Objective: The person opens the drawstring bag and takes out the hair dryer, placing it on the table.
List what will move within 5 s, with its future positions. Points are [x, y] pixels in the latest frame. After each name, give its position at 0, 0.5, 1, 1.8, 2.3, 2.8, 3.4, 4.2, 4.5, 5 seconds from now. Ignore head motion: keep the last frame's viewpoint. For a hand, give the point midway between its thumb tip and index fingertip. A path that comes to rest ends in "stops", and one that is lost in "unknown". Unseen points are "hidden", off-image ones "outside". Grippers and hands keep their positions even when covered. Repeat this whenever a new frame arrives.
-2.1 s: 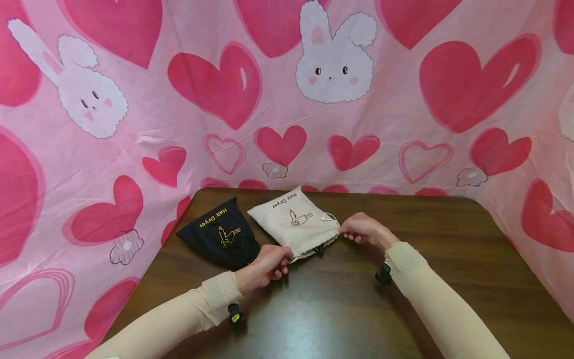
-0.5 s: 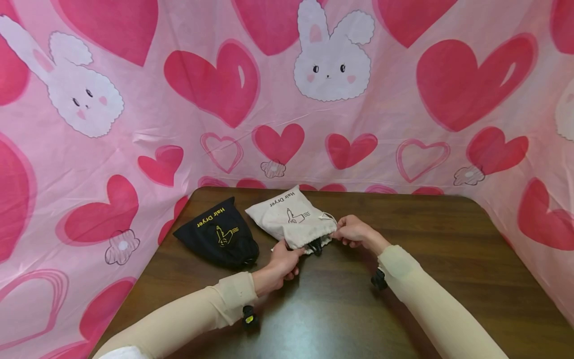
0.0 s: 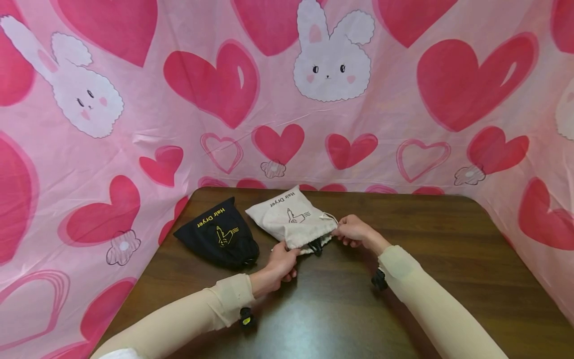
left hand: [299, 253] [297, 255] [295, 257] [293, 260] [289, 262] [293, 260] [293, 257] [285, 259] stops
right hand: [335, 237] [337, 235] [337, 235] [338, 235] [341, 233] [340, 234] [338, 234] [342, 230] stops

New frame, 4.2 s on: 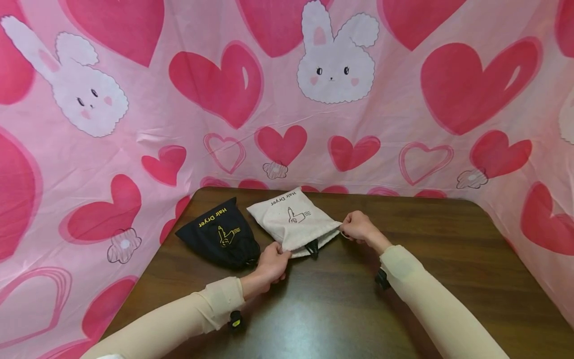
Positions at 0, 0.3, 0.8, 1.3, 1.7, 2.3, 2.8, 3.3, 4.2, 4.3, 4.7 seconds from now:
dark hair dryer: [312, 247] [312, 247] [312, 247] [312, 247] [312, 247] [312, 247] [312, 247] [321, 247] [323, 244] stops
left hand: [287, 259] [287, 260] [288, 261] [291, 265] [296, 267] [297, 262] [270, 200] stops
right hand: [343, 231] [343, 230] [344, 228] [346, 229] [343, 232] [343, 241] [330, 258] stops

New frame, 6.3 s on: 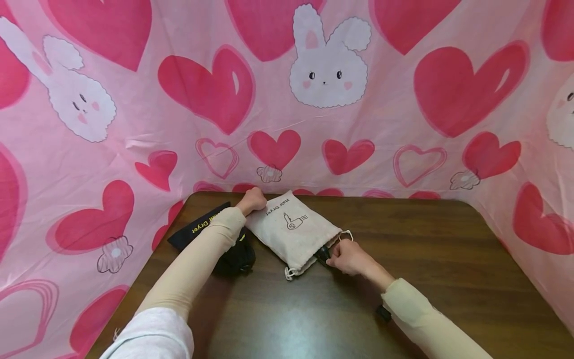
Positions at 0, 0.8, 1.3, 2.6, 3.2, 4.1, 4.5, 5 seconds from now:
right hand: [333, 268] [337, 272] [337, 273] [326, 258] [320, 254] [320, 255] [322, 252] [322, 250]

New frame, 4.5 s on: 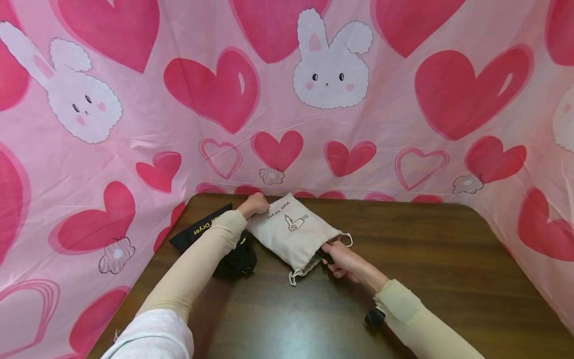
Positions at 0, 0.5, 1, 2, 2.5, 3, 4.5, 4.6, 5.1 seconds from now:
right hand: [323, 254] [323, 252] [325, 252] [329, 251] [331, 252] [331, 252] [335, 256] stops

